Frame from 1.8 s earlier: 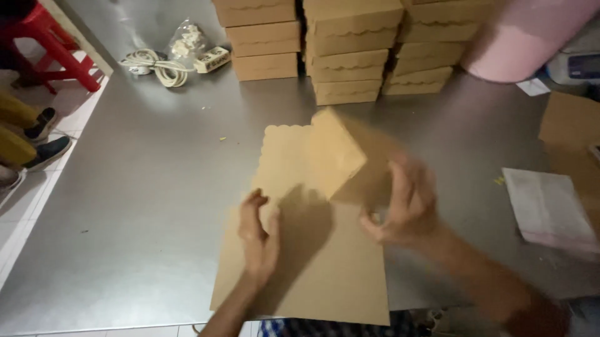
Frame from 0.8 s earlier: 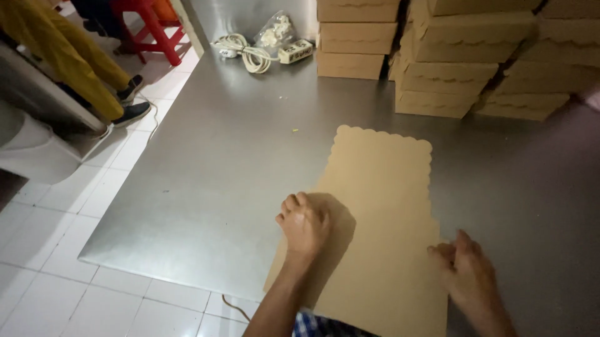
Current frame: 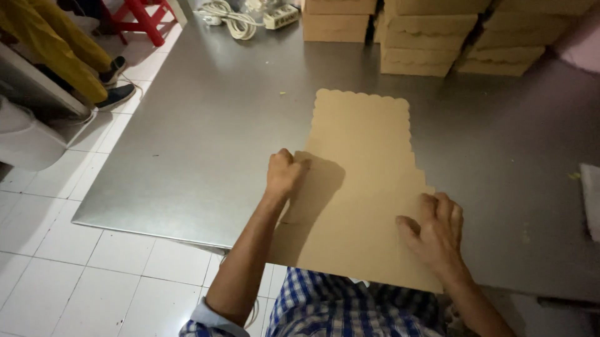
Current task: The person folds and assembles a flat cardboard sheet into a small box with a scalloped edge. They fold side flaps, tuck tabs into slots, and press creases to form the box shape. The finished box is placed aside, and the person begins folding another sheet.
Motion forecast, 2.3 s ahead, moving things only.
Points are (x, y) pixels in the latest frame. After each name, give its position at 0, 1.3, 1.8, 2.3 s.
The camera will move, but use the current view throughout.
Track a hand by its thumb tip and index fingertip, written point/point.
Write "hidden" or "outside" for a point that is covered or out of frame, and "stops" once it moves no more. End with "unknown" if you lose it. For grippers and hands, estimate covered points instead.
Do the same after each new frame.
scalloped brown cardboard sheets: (356, 192) (370, 152) (372, 160) (317, 177)
left hand: (305, 164)/(295, 167) (331, 206)/(332, 196) (348, 209)/(332, 198) (179, 172)/(196, 163)
right hand: (400, 222)/(422, 198) (404, 214)/(404, 215) (400, 238)/(381, 215) (331, 262)/(324, 243)

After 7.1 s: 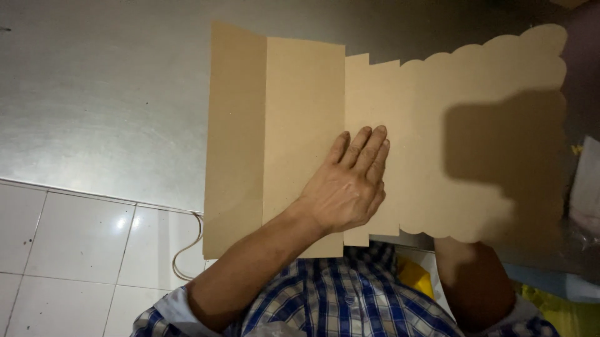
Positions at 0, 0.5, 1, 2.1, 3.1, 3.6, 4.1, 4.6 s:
scalloped brown cardboard sheets: (375, 145) (369, 147) (356, 148) (322, 168) (347, 143) (343, 140) (362, 138) (391, 155)
left hand: (381, 185)/(386, 143) (381, 189)/(383, 144) (387, 194)/(384, 146) (380, 183)/(361, 140) (451, 164)/(441, 122) (437, 162)/(433, 117) (456, 174)/(474, 161) outside/(586, 224)

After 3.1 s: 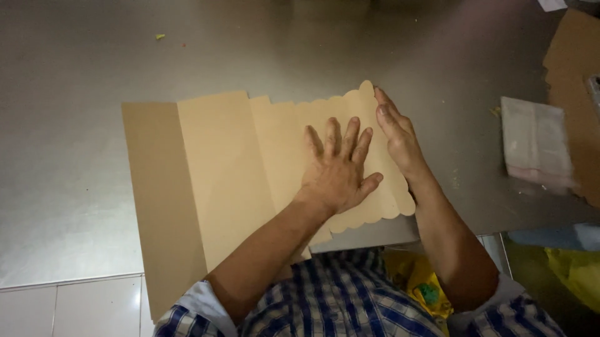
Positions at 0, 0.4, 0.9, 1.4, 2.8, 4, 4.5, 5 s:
scalloped brown cardboard sheets: (279, 178) (273, 177) (285, 174) (316, 185) (304, 143) (292, 151) (291, 150) (288, 153)
left hand: (381, 175)/(368, 132) (372, 174)/(360, 128) (372, 196)/(382, 183) outside/(497, 230) (389, 237)/(370, 168) (391, 262)/(394, 206) (389, 244)/(392, 197) (391, 245)/(391, 198)
right hand: (384, 110)/(377, 90) (364, 122)/(369, 95) (383, 132)/(392, 113) (445, 144)/(468, 163) (422, 220)/(422, 204) (407, 206)/(418, 211) (416, 209)/(414, 214) (413, 228)/(412, 215)

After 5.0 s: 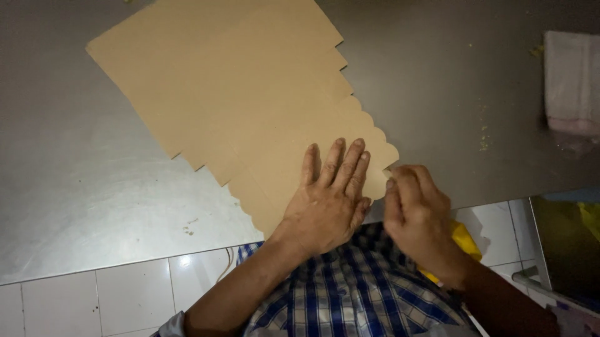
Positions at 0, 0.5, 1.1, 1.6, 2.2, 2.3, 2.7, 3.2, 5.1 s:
scalloped brown cardboard sheets: (261, 120) (262, 118) (260, 120) (254, 118) (251, 119) (254, 118) (255, 111) (170, 174) outside
left hand: (372, 202)/(367, 154) (381, 208)/(358, 146) (356, 182)/(345, 139) (354, 181)/(340, 136) (355, 183)/(342, 135) (357, 184)/(343, 135) (359, 201)/(335, 138) (354, 129)/(335, 97) outside/(444, 308)
right hand: (391, 182)/(390, 169) (382, 151)/(394, 122) (376, 125)/(383, 133) (369, 122)/(368, 127) (369, 128)/(376, 130) (369, 129)/(374, 127) (381, 151)/(375, 122) (454, 200)/(426, 172) (580, 324)/(559, 273)

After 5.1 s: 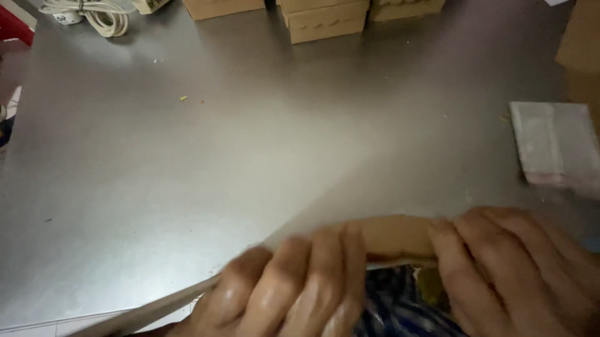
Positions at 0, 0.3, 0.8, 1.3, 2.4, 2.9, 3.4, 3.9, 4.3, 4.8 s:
scalloped brown cardboard sheets: (295, 257) (286, 251) (293, 186) (313, 223) (312, 234) (308, 241) (314, 233) (323, 237) (312, 234) (315, 234)
left hand: (335, 258)/(342, 226) (361, 238)/(372, 200) (320, 140)/(313, 130) (317, 182)/(325, 165) (333, 202)/(337, 184) (329, 211)/(330, 185) (286, 216)/(276, 181) (289, 225)/(287, 196) (278, 224)/(273, 201) (228, 170)/(234, 139)
right hand: (441, 252)/(437, 228) (407, 216)/(409, 189) (374, 134)/(371, 136) (368, 164)/(361, 159) (397, 195)/(387, 176) (417, 183)/(406, 177) (366, 153)/(355, 131) (301, 154)/(304, 144) (281, 183)/(269, 172) (272, 208)/(274, 207)

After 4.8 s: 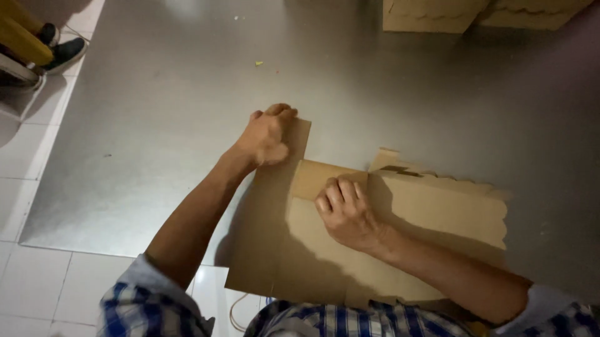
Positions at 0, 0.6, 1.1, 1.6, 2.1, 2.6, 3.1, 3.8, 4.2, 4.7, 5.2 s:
scalloped brown cardboard sheets: (361, 234) (363, 235) (344, 191) (378, 140) (332, 193) (339, 203) (335, 198) (324, 221) (334, 220) (353, 236) (351, 240)
left hand: (284, 145)/(295, 115) (280, 181)/(286, 178) (119, 219)/(125, 165) (260, 127)/(232, 129) (293, 136)/(287, 136) (308, 148)/(307, 154) (299, 151)/(304, 159) (291, 171)/(294, 164) (258, 182)/(278, 148) (272, 192)/(275, 184) (252, 215)/(257, 176)
right hand: (326, 197)/(327, 196) (327, 195)/(323, 182) (380, 140)/(426, 154) (495, 204)/(495, 214) (450, 242)/(440, 201) (453, 157)/(455, 153) (418, 169)/(421, 134) (348, 210)/(356, 177) (353, 226)/(367, 185) (316, 187)/(300, 156) (317, 215)/(321, 211)

